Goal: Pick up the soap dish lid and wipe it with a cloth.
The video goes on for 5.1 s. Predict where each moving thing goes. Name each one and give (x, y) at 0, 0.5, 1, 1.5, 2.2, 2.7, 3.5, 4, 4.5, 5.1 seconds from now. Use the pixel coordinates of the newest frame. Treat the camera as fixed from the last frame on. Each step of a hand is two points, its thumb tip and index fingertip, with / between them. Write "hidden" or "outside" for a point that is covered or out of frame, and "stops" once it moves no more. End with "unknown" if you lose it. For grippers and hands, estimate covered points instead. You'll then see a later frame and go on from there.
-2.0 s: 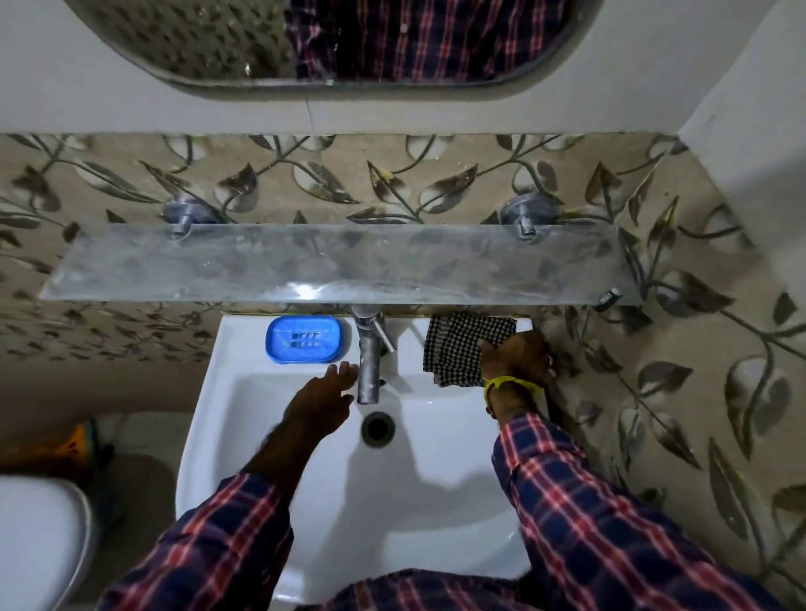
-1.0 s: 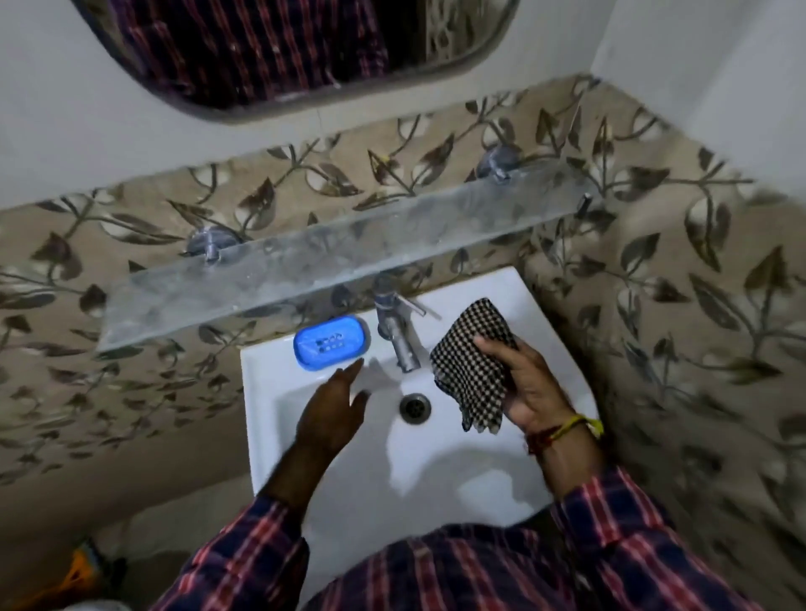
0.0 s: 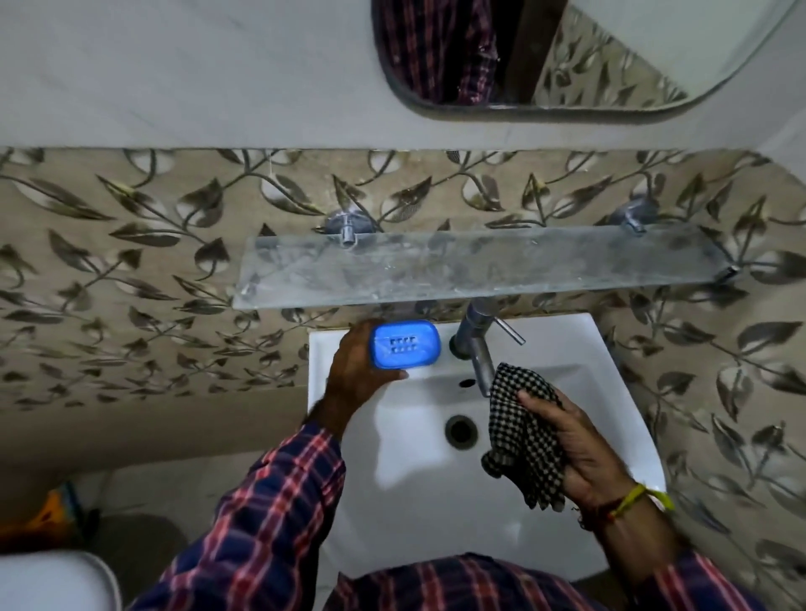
blue plastic soap dish lid: (404, 344) (426, 362) (460, 394) (502, 387) (516, 392) (523, 390) (520, 396) (519, 391) (517, 368) (506, 370)
black and white checkered cloth: (525, 435) (560, 437) (548, 422) (579, 404) (551, 413) (562, 421) (563, 421) (565, 435) (557, 456) (535, 418)
left hand: (411, 378)/(381, 325) (422, 386)/(428, 338) (473, 431)/(456, 360) (510, 352)/(493, 329) (520, 349)/(547, 334) (530, 333)/(544, 319) (527, 345)/(543, 332) (528, 338)/(545, 325) (516, 321)/(540, 314) (500, 309)/(530, 333)
right hand: (518, 394)/(507, 380) (562, 395)/(555, 384) (547, 401)/(546, 396) (577, 361)/(569, 354) (550, 351)/(525, 348) (553, 371)/(539, 364) (560, 369)/(539, 363) (553, 383)/(537, 377) (541, 413)/(531, 411) (530, 423)/(545, 431)

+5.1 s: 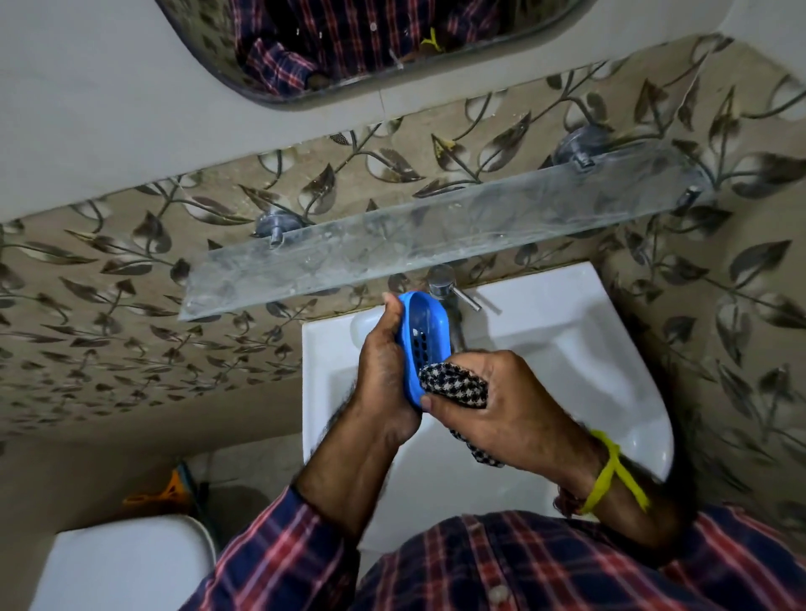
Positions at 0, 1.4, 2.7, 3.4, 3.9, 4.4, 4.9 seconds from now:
blue plastic soap dish lid: (424, 344) (422, 341) (462, 375) (425, 354) (420, 355) (450, 405) (445, 414)
black and white checkered cloth: (456, 388) (475, 400) (524, 400) (483, 414) (470, 409) (458, 353) (445, 383)
left hand: (396, 286)/(444, 303) (405, 301)/(436, 296) (483, 421)/(450, 324) (419, 353)/(426, 316) (367, 316)/(447, 316) (396, 337)/(467, 334) (391, 350)/(458, 342)
right hand: (423, 396)/(442, 402) (430, 372)/(432, 369) (465, 356)/(467, 361) (432, 362)/(431, 373) (431, 384)/(438, 383) (442, 366)/(441, 346) (448, 398)/(427, 353)

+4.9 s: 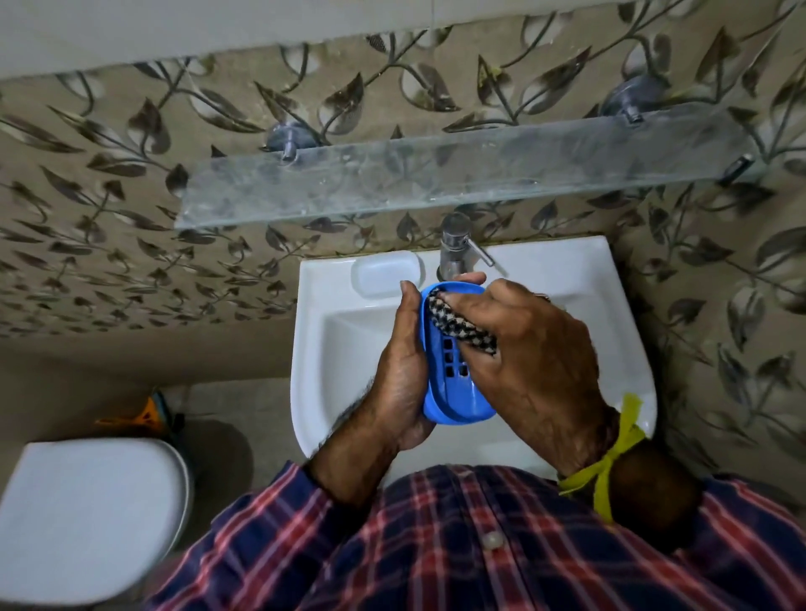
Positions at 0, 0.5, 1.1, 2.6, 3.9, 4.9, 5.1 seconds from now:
blue plastic soap dish lid: (451, 358) (442, 358) (439, 343) (438, 323) (433, 318) (437, 328) (430, 326)
black and white checkered cloth: (460, 324) (444, 356) (443, 357) (472, 367) (448, 348) (452, 304) (457, 318)
left hand: (405, 285)/(474, 288) (402, 284)/(474, 291) (402, 273)/(474, 281) (404, 267)/(464, 264) (400, 263)/(462, 258) (397, 269)/(454, 260) (392, 269)/(448, 258)
right hand: (461, 339)/(445, 291) (450, 375)/(431, 321) (442, 373)/(424, 324) (480, 372)/(454, 357) (452, 368)/(435, 314) (453, 325)/(447, 263) (453, 330)/(450, 275)

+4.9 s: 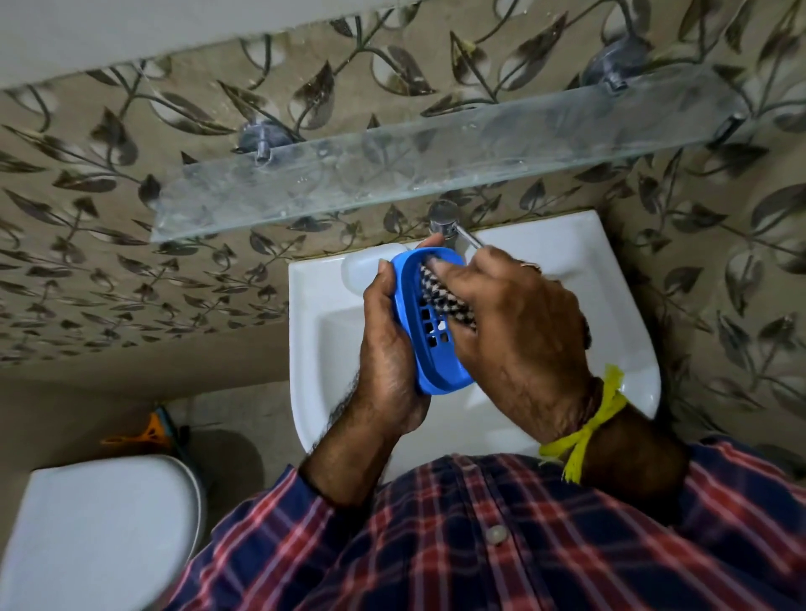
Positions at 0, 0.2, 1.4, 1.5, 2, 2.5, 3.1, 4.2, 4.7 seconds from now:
blue plastic soap dish lid: (432, 322) (424, 320) (418, 311) (411, 308) (417, 306) (419, 303) (451, 309) (417, 273) (416, 324)
black and white checkered cloth: (445, 296) (451, 310) (452, 316) (438, 324) (463, 325) (467, 346) (503, 389) (547, 276) (457, 324)
left hand: (385, 265)/(443, 250) (380, 266)/(437, 249) (376, 257)/(428, 240) (369, 258)/(423, 241) (374, 250)/(427, 238) (376, 242)/(439, 234) (432, 252)/(474, 242) (438, 271)/(434, 240) (427, 320)/(429, 309)
right hand: (447, 318)/(436, 255) (448, 323)/(440, 267) (446, 337)/(447, 298) (438, 345)/(428, 301) (464, 344)/(444, 304) (496, 352)/(453, 336) (460, 369)/(442, 359) (519, 273)/(519, 249) (486, 314)/(439, 278)

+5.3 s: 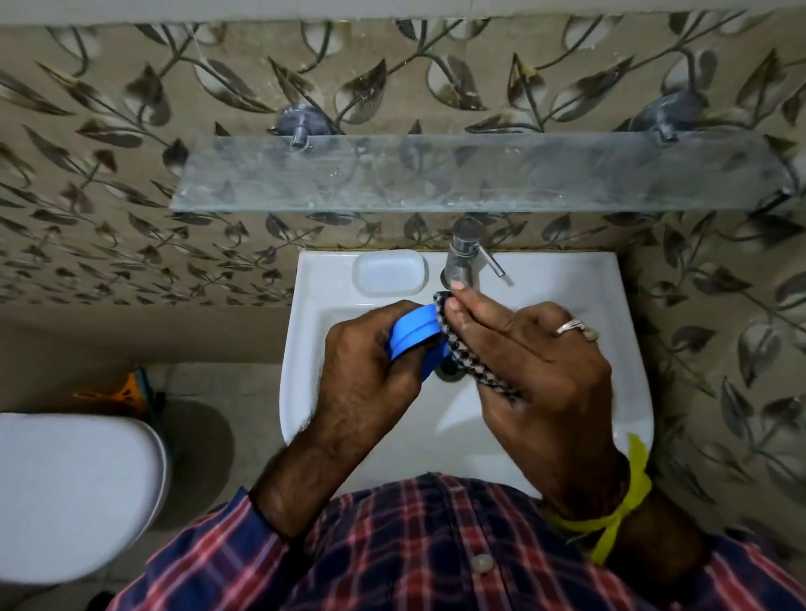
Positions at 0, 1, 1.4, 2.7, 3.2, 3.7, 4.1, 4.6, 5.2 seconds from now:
black and white checkered cloth: (470, 354) (474, 331) (486, 336) (458, 339) (465, 351) (451, 343) (470, 342) (439, 329) (475, 318)
left hand: (429, 330)/(437, 312) (438, 301)/(429, 293) (437, 312)/(426, 291) (412, 330)/(412, 319) (405, 335)/(402, 328) (418, 333)/(418, 324) (404, 340)/(396, 343) (427, 340)/(419, 333) (429, 317)/(412, 325)
right hand: (489, 339)/(459, 299) (469, 328)/(463, 272) (460, 328)/(470, 272) (471, 329)/(443, 285) (471, 329)/(447, 297) (475, 317)/(445, 290) (491, 316)/(461, 287) (461, 302)/(432, 272) (480, 310)/(465, 267)

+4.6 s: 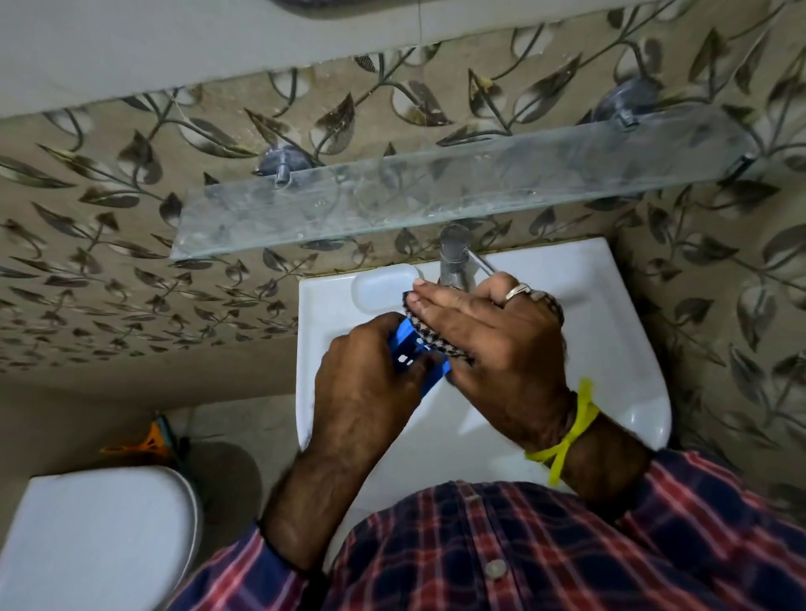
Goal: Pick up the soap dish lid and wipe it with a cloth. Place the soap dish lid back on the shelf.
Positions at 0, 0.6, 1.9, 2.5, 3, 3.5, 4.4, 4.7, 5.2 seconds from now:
blue plastic soap dish lid: (416, 352) (419, 331) (395, 340) (416, 349) (397, 336) (408, 334) (390, 347) (401, 336) (398, 204)
black and white checkered cloth: (435, 335) (468, 320) (468, 326) (466, 324) (475, 336) (489, 335) (523, 338) (510, 347) (501, 314)
left hand: (426, 348)/(418, 342) (424, 326)/(410, 336) (408, 330)/(399, 317) (420, 326)/(403, 313) (400, 317)/(383, 304) (407, 309)/(389, 301) (377, 327)/(356, 300) (407, 359)/(365, 302) (420, 235)/(347, 155)
right hand: (452, 307)/(420, 283) (472, 312)/(450, 273) (453, 319)/(452, 279) (440, 328)/(436, 292) (477, 335)/(452, 298) (489, 327)/(471, 294) (496, 324)/(500, 312) (487, 317)/(491, 309) (477, 287)/(479, 283)

